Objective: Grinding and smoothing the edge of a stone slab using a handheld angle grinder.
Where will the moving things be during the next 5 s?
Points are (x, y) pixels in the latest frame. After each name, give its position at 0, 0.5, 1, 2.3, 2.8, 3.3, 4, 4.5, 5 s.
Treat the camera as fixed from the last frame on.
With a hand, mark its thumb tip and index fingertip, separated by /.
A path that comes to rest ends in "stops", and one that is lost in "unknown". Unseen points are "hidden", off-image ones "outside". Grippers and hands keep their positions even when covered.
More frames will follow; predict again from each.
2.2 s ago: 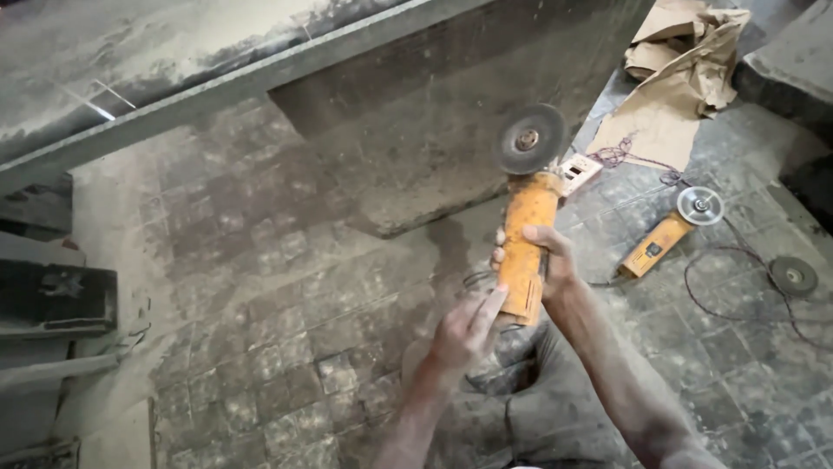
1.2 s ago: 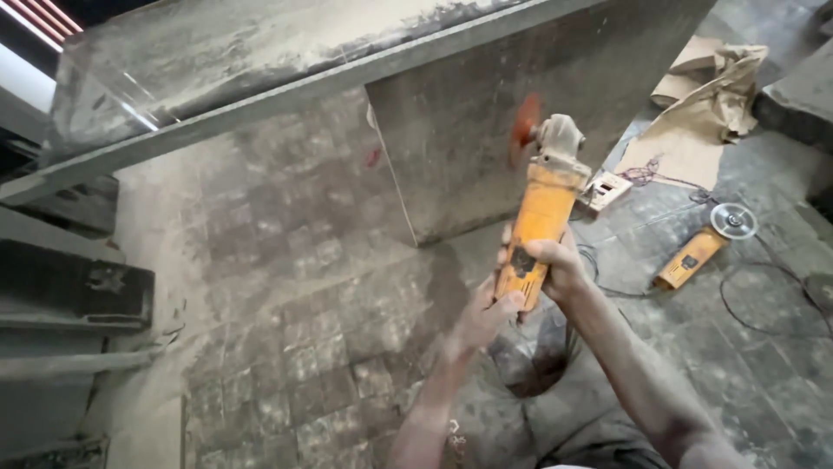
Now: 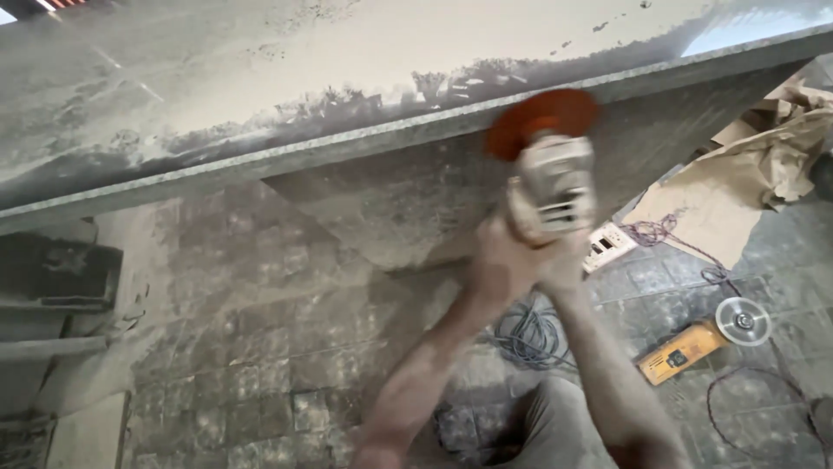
yellow angle grinder with red-backed sanding disc: (553, 186) (519, 186) (423, 209) (461, 199) (449, 206) (461, 193) (586, 168) (660, 147) (554, 177)
left hand: (574, 238)/(544, 203) (548, 230)/(532, 202) (483, 239)/(457, 202) (508, 235)/(488, 196) (505, 237)/(489, 208) (518, 239)/(500, 205) (623, 217)/(599, 193) (683, 201)/(642, 168) (600, 216)/(580, 184)
right hand: (492, 232)/(505, 209) (492, 226)/(522, 192) (435, 237)/(453, 192) (463, 227)/(481, 189) (458, 233)/(478, 186) (473, 232)/(483, 196) (546, 219)/(561, 192) (616, 195)/(611, 175) (543, 219)/(565, 172)

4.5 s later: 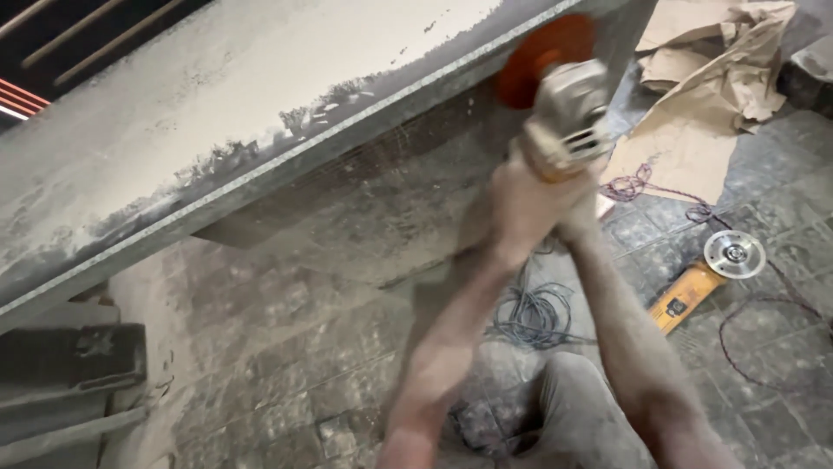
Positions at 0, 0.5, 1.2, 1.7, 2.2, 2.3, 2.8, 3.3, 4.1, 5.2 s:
yellow angle grinder with red-backed sanding disc: (566, 120) (459, 178) (456, 178) (422, 199) (535, 139) (473, 165) (553, 124) (438, 190) (442, 193) (449, 191)
left hand: (592, 171)/(552, 146) (507, 207)/(485, 179) (507, 209)/(486, 184) (476, 225)/(459, 202) (575, 187)/(534, 158) (532, 205)/(509, 172) (585, 178)/(536, 148) (483, 221)/(460, 194) (492, 224)/(467, 194) (498, 219)/(476, 184)
right hand: (541, 176)/(537, 156) (460, 221)/(474, 169) (461, 226)/(468, 193) (436, 235)/(440, 197) (499, 209)/(500, 178) (478, 218)/(478, 184) (496, 210)/(501, 184) (437, 235)/(446, 200) (440, 239)/(450, 203) (447, 237)/(461, 189)

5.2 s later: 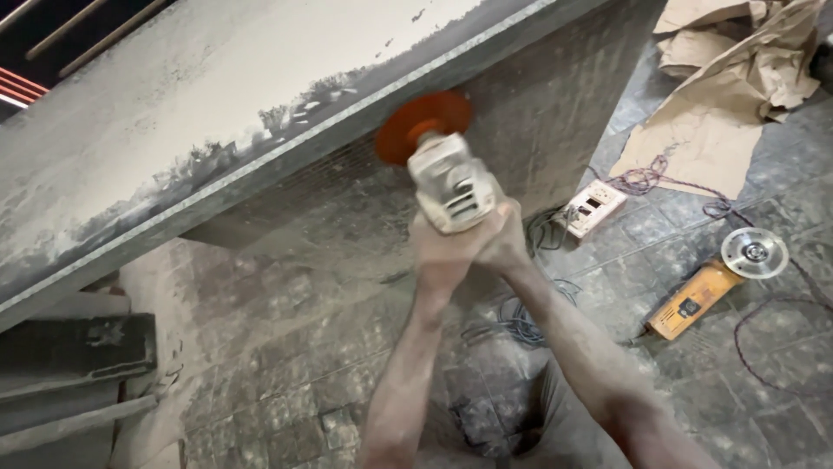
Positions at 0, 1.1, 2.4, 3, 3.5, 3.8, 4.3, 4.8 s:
yellow angle grinder with red-backed sanding disc: (452, 181) (441, 179) (458, 163) (425, 179) (418, 190) (430, 184) (436, 180) (431, 185)
left hand: (501, 211)/(479, 174) (496, 216)/(480, 188) (490, 207)/(455, 165) (460, 222)/(438, 188) (450, 238)/(429, 190) (453, 231)/(437, 189) (455, 228)/(439, 186) (454, 232)/(439, 193)
right hand: (449, 228)/(464, 179) (447, 221)/(454, 182) (453, 215)/(465, 177) (430, 228)/(436, 202) (416, 235)/(424, 214) (427, 229)/(431, 212) (434, 220)/(438, 204) (426, 232)/(431, 211)

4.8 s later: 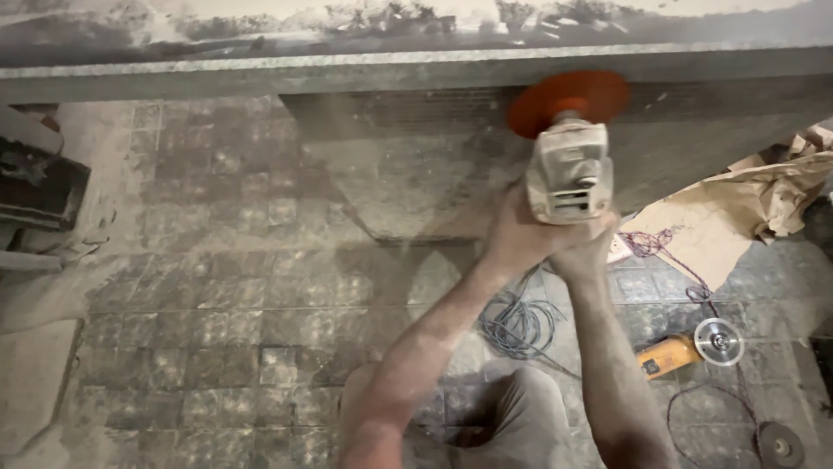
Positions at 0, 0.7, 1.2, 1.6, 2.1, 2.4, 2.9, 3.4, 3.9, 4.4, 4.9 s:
yellow angle grinder with red-backed sanding disc: (570, 169) (581, 162) (470, 164) (536, 149) (559, 153) (469, 152) (569, 144) (476, 145) (395, 141) (435, 138) (459, 143)
left hand: (592, 224)/(577, 180) (601, 216)/(575, 159) (526, 217)/(511, 173) (571, 207)/(550, 152) (577, 217)/(551, 151) (508, 209)/(497, 154) (580, 211)/(554, 145) (506, 198)/(490, 158) (446, 193)/(435, 145) (480, 192)/(468, 141) (494, 198)/(487, 158)
right hand: (532, 212)/(543, 195) (537, 200)/(548, 186) (465, 204)/(498, 159) (507, 199)/(516, 178) (519, 200)/(528, 183) (459, 193)/(471, 169) (523, 198)/(533, 175) (461, 202)/(464, 186) (402, 195)/(429, 145) (434, 189)/(442, 164) (443, 196)/(456, 170)

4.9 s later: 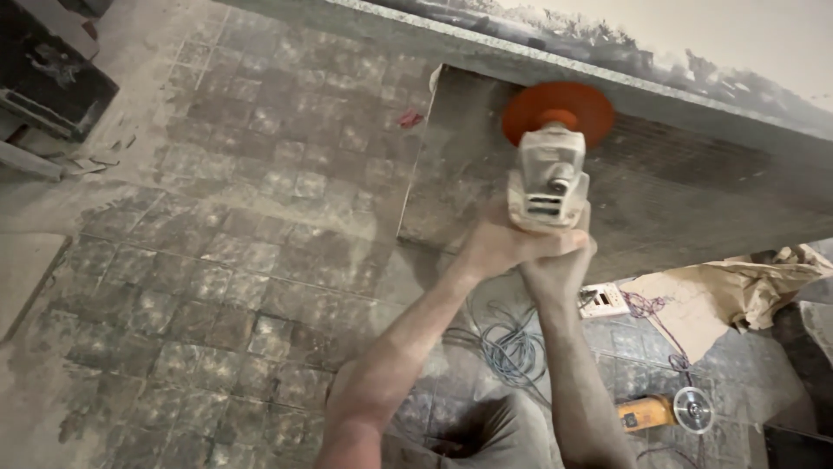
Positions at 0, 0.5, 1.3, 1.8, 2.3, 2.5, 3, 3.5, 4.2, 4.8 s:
yellow angle grinder with red-backed sanding disc: (549, 179) (535, 179) (593, 191) (583, 188) (579, 190) (530, 180) (546, 188) (624, 209) (617, 204) (596, 191)
left hand: (574, 237)/(568, 199) (568, 241)/(565, 199) (610, 247)/(601, 192) (596, 246)/(590, 203) (596, 248)/(586, 207) (568, 238)/(566, 192) (577, 245)/(572, 202) (638, 267)/(627, 205) (634, 262)/(624, 202) (607, 257)/(599, 201)
right hand: (516, 223)/(538, 202) (506, 219)/(534, 196) (552, 229)/(561, 213) (538, 228)/(554, 213) (538, 229)/(558, 209) (509, 218)/(538, 193) (520, 226)/(563, 192) (574, 237)/(581, 230) (567, 237)/(578, 224) (539, 245)/(556, 220)

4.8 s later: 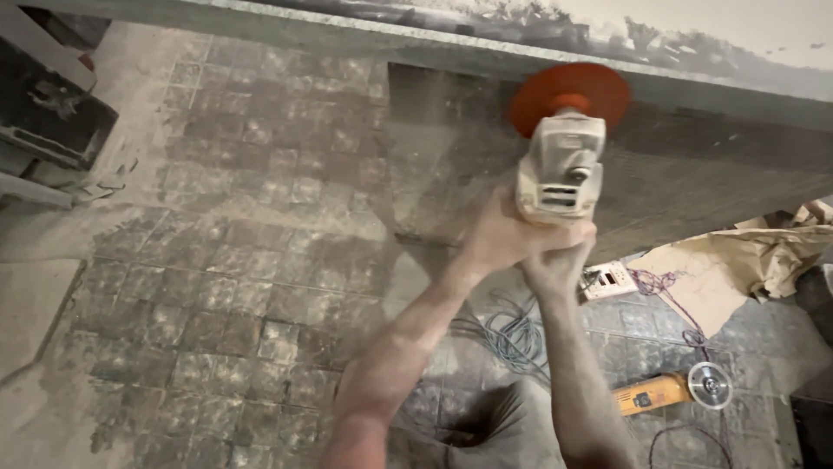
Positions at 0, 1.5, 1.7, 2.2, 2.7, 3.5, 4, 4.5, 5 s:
yellow angle grinder with red-backed sanding disc: (564, 165) (431, 141) (395, 136) (403, 141) (422, 143) (461, 156) (478, 160) (527, 172) (586, 185)
left hand: (578, 232)/(568, 176) (469, 201)/(463, 148) (442, 194)/(437, 143) (446, 200)/(438, 149) (462, 201)/(453, 145) (499, 212)/(494, 164) (512, 218)/(506, 167) (560, 231)/(550, 171) (600, 240)/(582, 191)
right hand: (515, 227)/(530, 199) (427, 198)/(448, 167) (402, 195)/(431, 147) (414, 193)/(439, 149) (420, 197)/(449, 159) (447, 204)/(477, 166) (453, 210)/(494, 167) (500, 218)/(516, 194) (534, 227)/(567, 203)

